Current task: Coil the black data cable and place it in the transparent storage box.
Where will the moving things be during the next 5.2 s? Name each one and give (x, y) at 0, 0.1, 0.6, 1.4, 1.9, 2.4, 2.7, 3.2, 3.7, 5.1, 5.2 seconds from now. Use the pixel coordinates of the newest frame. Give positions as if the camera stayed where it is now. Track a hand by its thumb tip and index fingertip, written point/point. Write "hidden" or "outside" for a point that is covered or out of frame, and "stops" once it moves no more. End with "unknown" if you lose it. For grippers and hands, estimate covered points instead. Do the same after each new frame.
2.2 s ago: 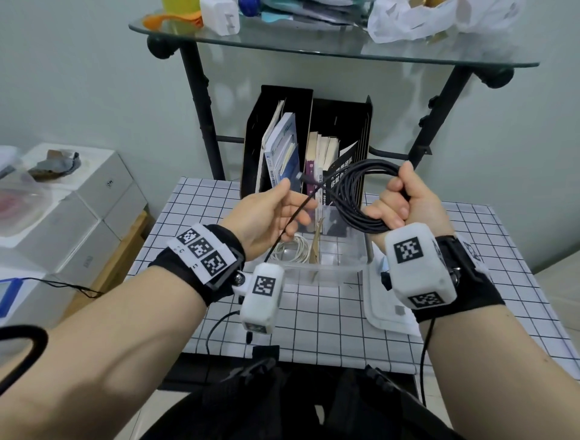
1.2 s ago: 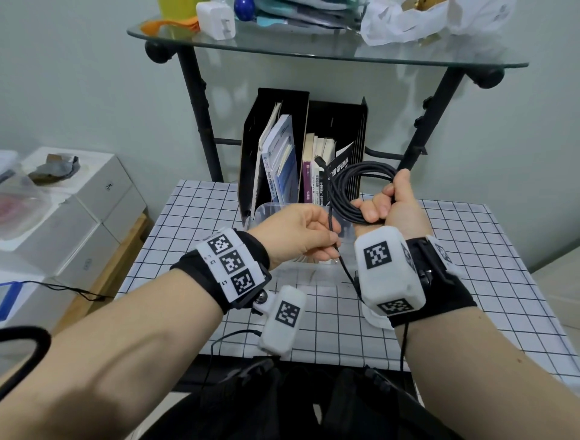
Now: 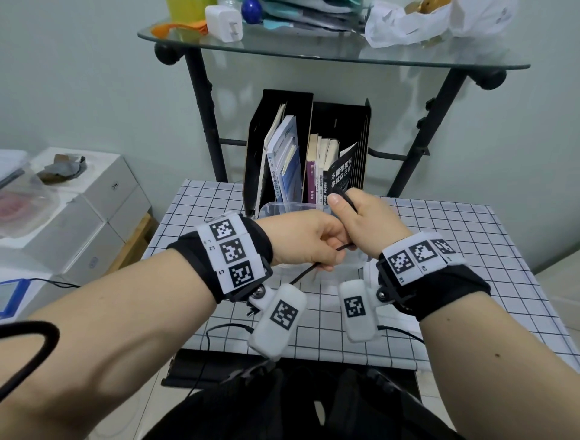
black data cable: (343, 201) (338, 249) (344, 260) (332, 244) (333, 227) (333, 222) (330, 223) (335, 219) (345, 208) (336, 224) (337, 224)
left hand: (340, 260)/(343, 258) (340, 262)/(340, 258) (331, 244)/(338, 233) (323, 209)/(326, 208) (339, 212)/(339, 214) (331, 206)/(336, 201) (333, 203)/(331, 191) (330, 203)/(325, 192) (341, 213)/(341, 208) (310, 196)/(315, 198) (316, 192)/(322, 203)
right hand: (330, 195)/(344, 218) (330, 196)/(343, 224) (317, 232)/(328, 254) (341, 191)/(337, 228) (347, 179)/(347, 209) (350, 174)/(344, 207) (349, 176)/(343, 213) (359, 174)/(351, 206) (372, 169)/(361, 194) (357, 180)/(366, 207) (356, 181)/(363, 207)

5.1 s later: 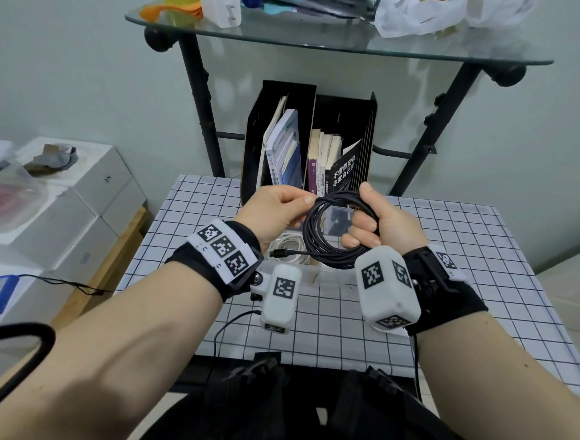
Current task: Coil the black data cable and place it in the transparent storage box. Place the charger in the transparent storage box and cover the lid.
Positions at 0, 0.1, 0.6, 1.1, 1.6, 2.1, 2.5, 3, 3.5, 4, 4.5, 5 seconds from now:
black data cable: (339, 230) (339, 229) (319, 216) (290, 210) (294, 223) (293, 240) (293, 247) (288, 247) stops
left hand: (312, 199)/(317, 201) (319, 196)/(324, 206) (302, 203)/(302, 204) (278, 216)/(273, 214) (283, 220)/(275, 221) (278, 229)/(272, 213) (274, 230)/(274, 221) (270, 218)/(277, 216) (260, 229)/(262, 216) (263, 227)/(267, 223) (323, 236)/(340, 227) (355, 240)/(371, 233)
right hand: (363, 184)/(372, 214) (362, 185)/(369, 214) (355, 186)/(334, 200) (348, 206)/(321, 221) (350, 209)/(325, 225) (351, 213)/(329, 229) (350, 215)/(328, 231) (357, 214)/(335, 230) (363, 218)/(340, 233) (371, 225)/(345, 236) (420, 251)/(410, 250) (433, 264)/(429, 269)

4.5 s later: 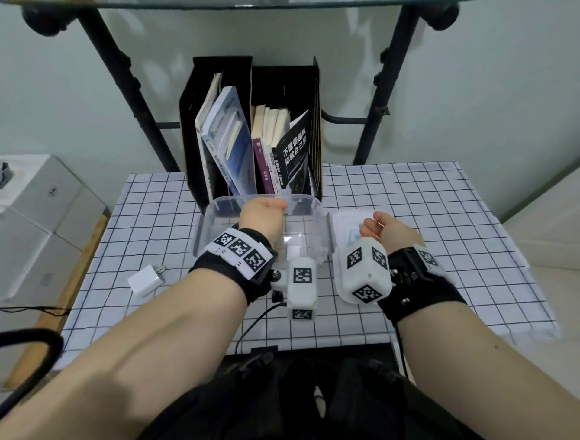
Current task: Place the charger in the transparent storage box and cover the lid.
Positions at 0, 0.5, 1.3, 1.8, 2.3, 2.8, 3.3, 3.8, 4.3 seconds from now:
small light blue charger: (354, 236) (354, 236) (354, 236) (354, 236) (378, 224) (349, 215) (307, 217) (293, 220) (288, 219)
left hand: (276, 219)/(292, 207) (310, 218)/(324, 209) (359, 202)/(358, 216) (366, 197)/(356, 224) (367, 184)/(366, 218) (326, 173)/(338, 206) (269, 182)/(294, 211) (236, 189)/(257, 215) (251, 189)/(274, 210)
right hand: (375, 219)/(366, 220) (392, 230)/(391, 235) (413, 221)/(386, 232) (403, 221)/(384, 235) (397, 223)/(396, 218) (368, 213)/(370, 203) (320, 211)/(323, 202) (295, 204)/(298, 209) (288, 208)/(297, 210)

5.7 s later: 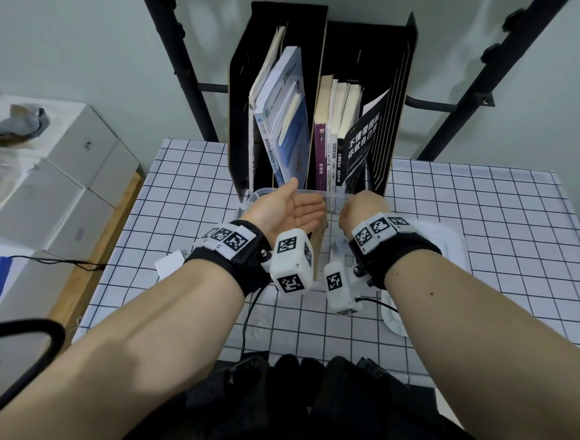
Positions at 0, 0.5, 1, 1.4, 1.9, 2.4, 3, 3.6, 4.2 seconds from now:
left hand: (297, 181)/(322, 201) (318, 179)/(344, 202) (406, 210)/(421, 242) (453, 251)/(452, 283) (435, 272)/(427, 295) (450, 246)/(449, 273) (244, 225)/(260, 229) (134, 258)/(140, 256) (143, 256)/(155, 262)
right hand: (347, 210)/(349, 212) (355, 213)/(359, 216) (447, 261)/(446, 270) (482, 301)/(469, 287) (454, 302)/(447, 291) (480, 269)/(469, 260) (322, 240)/(308, 220) (172, 216)/(169, 238) (180, 226)/(179, 245)

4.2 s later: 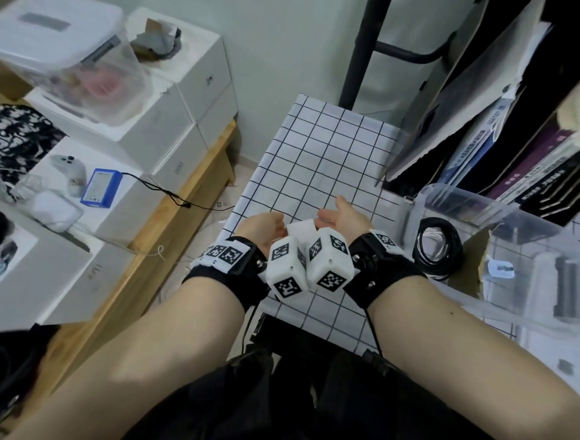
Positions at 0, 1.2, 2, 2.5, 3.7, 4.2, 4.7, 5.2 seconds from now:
white charger: (301, 230) (380, 200) (557, 263) (564, 277) (494, 283) (488, 283) (483, 283) (479, 283)
left hand: (283, 218)/(289, 226) (377, 206)/(380, 199) (568, 266)/(569, 267) (525, 258)/(527, 262) (511, 264)/(517, 271) (508, 263)/(514, 271) (505, 261)/(509, 267) (505, 261)/(509, 267)
right hand: (338, 200)/(319, 217) (450, 192)/(441, 177) outside outside (529, 297)/(513, 279) (505, 304)/(494, 286) (506, 295)/(496, 287) (516, 283)/(503, 273)

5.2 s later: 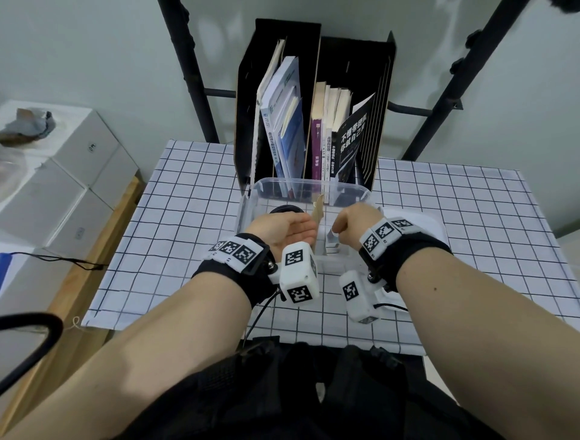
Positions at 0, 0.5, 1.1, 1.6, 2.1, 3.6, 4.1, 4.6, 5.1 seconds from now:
white storage box lid: (417, 240) (417, 240) (417, 240) (417, 240) (422, 260) (419, 188) (362, 206) (312, 210) (314, 212)
left hand: (307, 218)/(313, 221) (346, 212)/(353, 216) (439, 259)/(439, 259) (419, 270)/(398, 272) (414, 271)/(393, 273) (367, 146)/(375, 170) (296, 210)/(293, 211) (253, 217)/(254, 209) (258, 218)/(257, 203)
right hand: (337, 233)/(333, 230) (396, 218)/(391, 213) (480, 285)/(476, 281) (485, 297)/(486, 286) (470, 293)/(465, 284) (483, 210)/(473, 198) (438, 205)/(438, 198) (378, 225)/(378, 207) (376, 227)/(372, 213)

